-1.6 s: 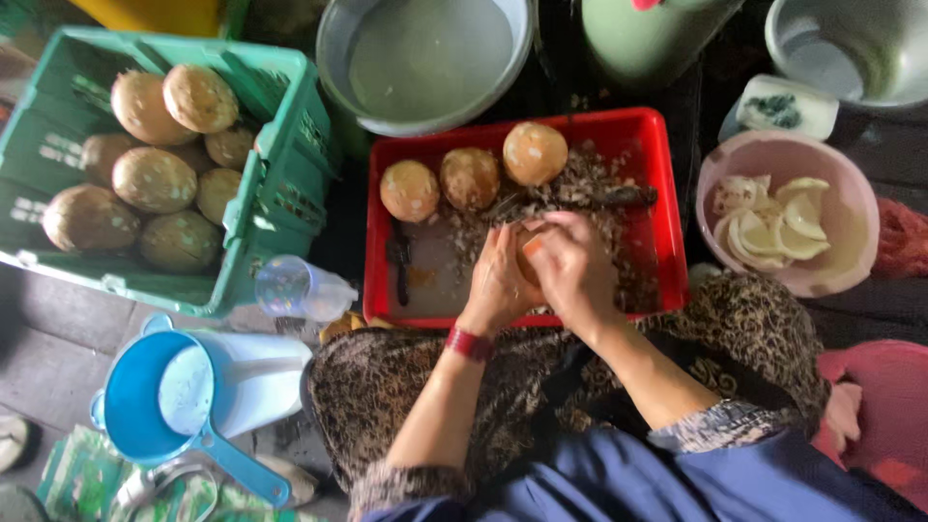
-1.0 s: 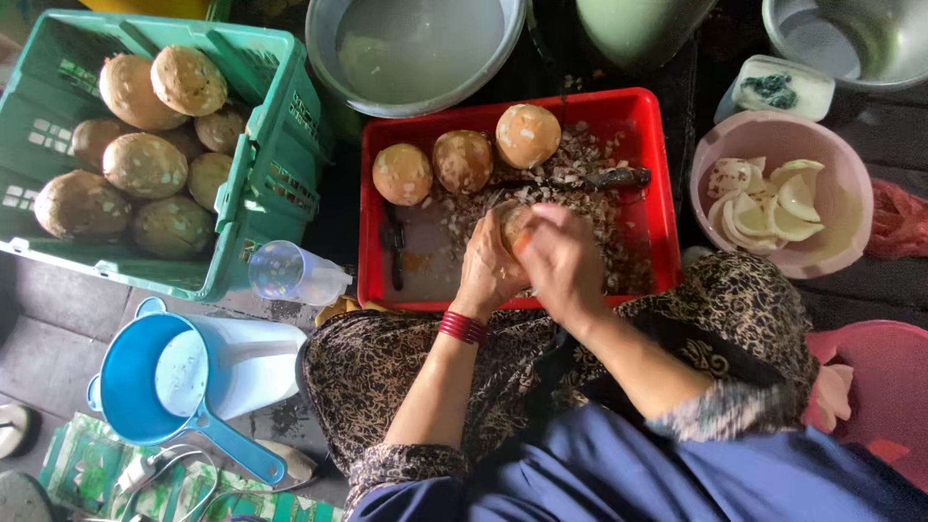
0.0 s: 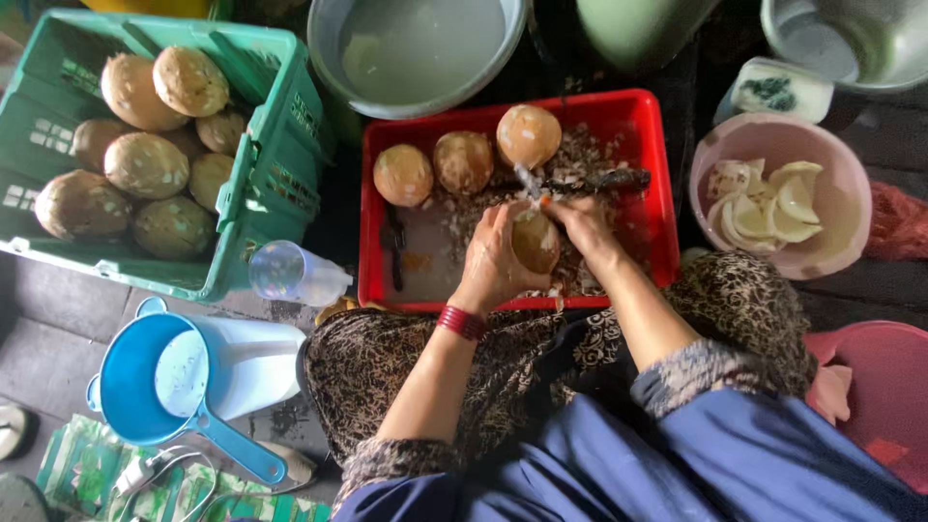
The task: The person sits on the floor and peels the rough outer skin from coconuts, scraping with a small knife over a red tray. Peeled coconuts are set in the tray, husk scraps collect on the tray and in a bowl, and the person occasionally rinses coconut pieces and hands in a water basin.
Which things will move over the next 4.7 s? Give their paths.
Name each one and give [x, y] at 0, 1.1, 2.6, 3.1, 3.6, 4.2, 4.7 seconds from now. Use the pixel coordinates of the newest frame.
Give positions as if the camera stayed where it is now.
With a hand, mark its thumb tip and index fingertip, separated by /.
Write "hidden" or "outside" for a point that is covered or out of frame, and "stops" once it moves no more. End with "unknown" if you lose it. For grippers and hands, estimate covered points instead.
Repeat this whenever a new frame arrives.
partly peeled coconut: [532, 241] [532, 248] [510, 234] [520, 241] [519, 232] [526, 239] [529, 243]
left hand: [549, 278]/[524, 204] [553, 278]/[525, 211] [537, 257]/[506, 201] [537, 271]/[511, 202] [549, 257]/[517, 196] [541, 261]/[516, 207] [550, 272]/[518, 203]

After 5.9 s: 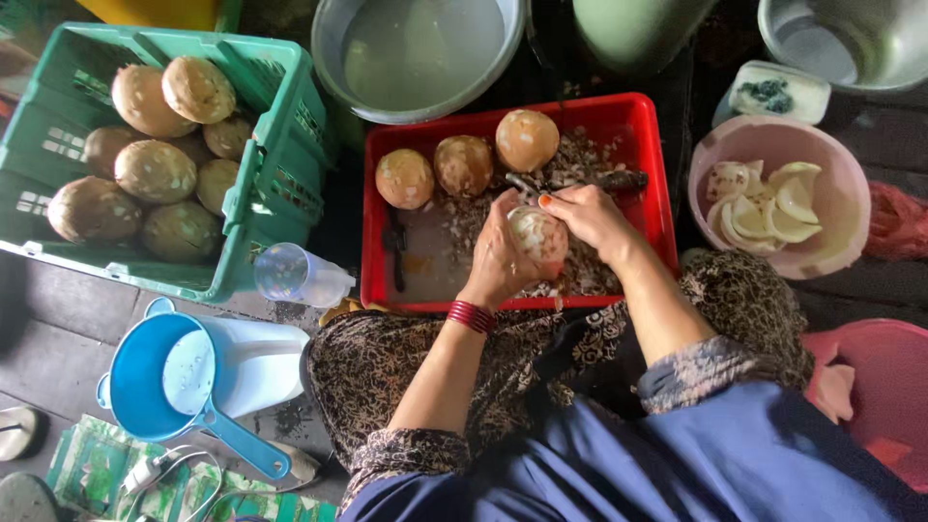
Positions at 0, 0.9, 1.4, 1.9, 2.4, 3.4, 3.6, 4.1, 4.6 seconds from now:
partly peeled coconut: [535, 238] [527, 251] [518, 248] [527, 252] [534, 255] [537, 250] [540, 253] [544, 252] [532, 231]
small peeling knife: [526, 188] [567, 185] [501, 225] [519, 210] [534, 197] [538, 193] [528, 195] [537, 203] [526, 173]
left hand: [558, 264]/[514, 191] [538, 290]/[523, 205] [537, 253]/[517, 210] [553, 269]/[525, 218] [555, 282]/[534, 217] [562, 282]/[529, 218] [561, 282]/[533, 219] [554, 279]/[534, 212] [554, 260]/[520, 197]
right hand: [534, 206]/[533, 212] [561, 200]/[545, 203] [541, 222]/[538, 216] [541, 225]/[533, 226] [546, 222]/[537, 234] [548, 220]/[542, 220] [543, 220]/[541, 226] [548, 214]/[542, 222] [534, 197]/[528, 206]

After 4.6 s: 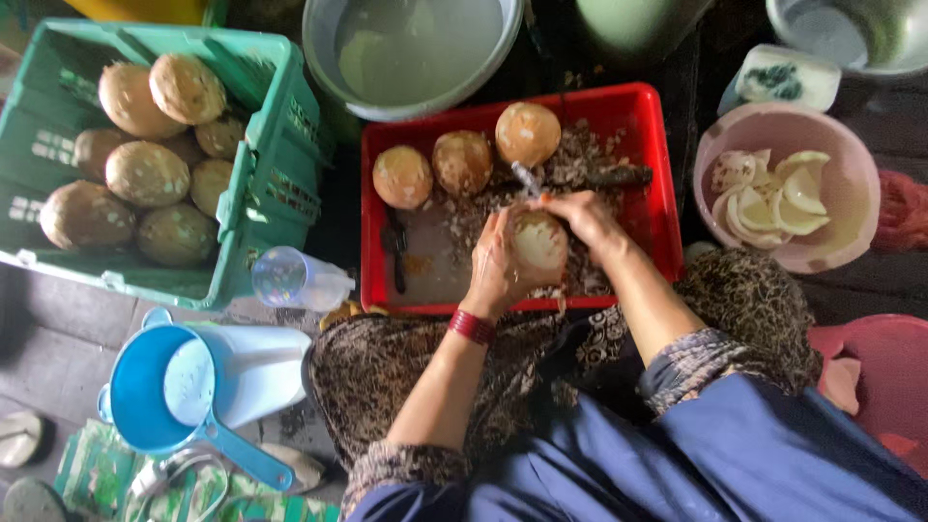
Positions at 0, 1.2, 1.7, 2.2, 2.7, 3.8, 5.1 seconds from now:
partly peeled coconut: [536, 244] [527, 234] [528, 233] [546, 248] [535, 222] [525, 253] [528, 238]
small peeling knife: [529, 183] hidden [515, 180] [536, 190] [528, 163] hidden hidden
left hand: [559, 273]/[524, 209] [556, 263]/[522, 201] [547, 264]/[516, 199] [560, 272]/[543, 209] [558, 250]/[524, 183] [561, 268]/[528, 205] [562, 265]/[530, 199]
right hand: [538, 207]/[532, 215] [544, 211]/[541, 218] [528, 198]/[525, 211] [546, 207]/[534, 220] [549, 191]/[540, 192] [542, 209]/[540, 201] [539, 213]/[539, 214]

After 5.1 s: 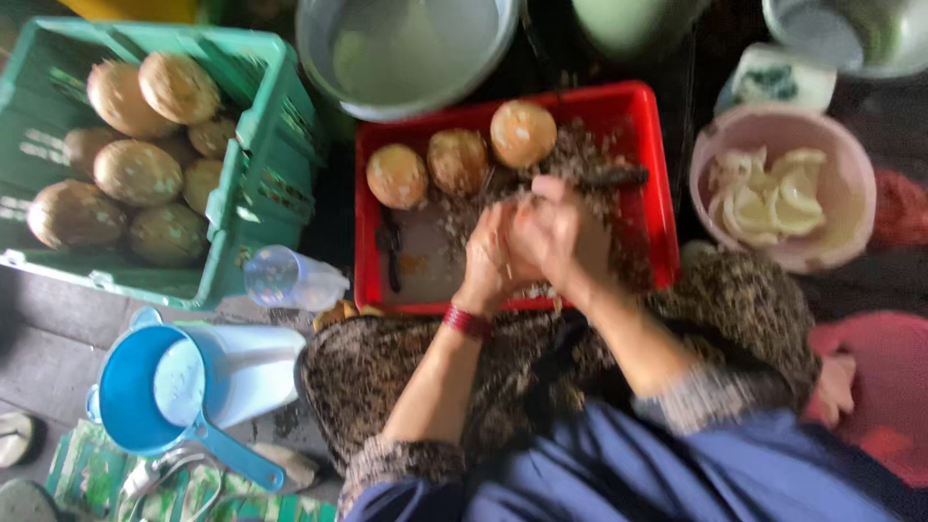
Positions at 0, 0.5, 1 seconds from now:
small peeling knife: hidden [531, 177] [513, 166]
left hand: [557, 265]/[524, 198] [547, 265]/[525, 201] [552, 246]/[515, 188]
right hand: [534, 211]/[533, 212] [541, 198]/[535, 198] [534, 189]/[533, 206]

